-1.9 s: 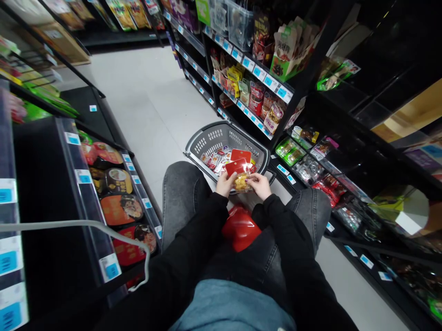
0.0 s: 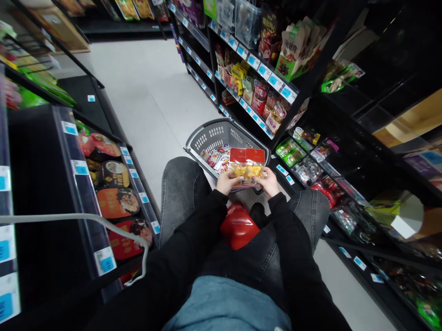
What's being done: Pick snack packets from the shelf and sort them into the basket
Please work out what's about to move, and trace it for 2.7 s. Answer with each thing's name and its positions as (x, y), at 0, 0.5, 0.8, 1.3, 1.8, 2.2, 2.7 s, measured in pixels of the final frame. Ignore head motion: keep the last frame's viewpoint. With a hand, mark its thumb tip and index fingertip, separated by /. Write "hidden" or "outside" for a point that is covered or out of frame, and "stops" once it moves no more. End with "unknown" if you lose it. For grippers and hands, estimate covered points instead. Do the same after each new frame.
red-topped clear packet of yellow snacks: (239, 167) (238, 169) (240, 167) (241, 172) (240, 178) (235, 171) hidden
red-topped clear packet of yellow snacks: (256, 168) (257, 168) (271, 165) (256, 167) (252, 177) (269, 172) (246, 180)
left hand: (246, 178)/(243, 173) (246, 179)/(242, 175) (244, 176)/(242, 166) (249, 182)/(251, 170) (241, 172)/(244, 169) (234, 166)/(238, 167) unknown
right hand: (253, 178)/(260, 170) (254, 176)/(261, 171) (267, 170)/(272, 167) (250, 177)/(254, 173) (249, 177)/(249, 175) (272, 169)/(270, 170) (250, 176)/(249, 177)

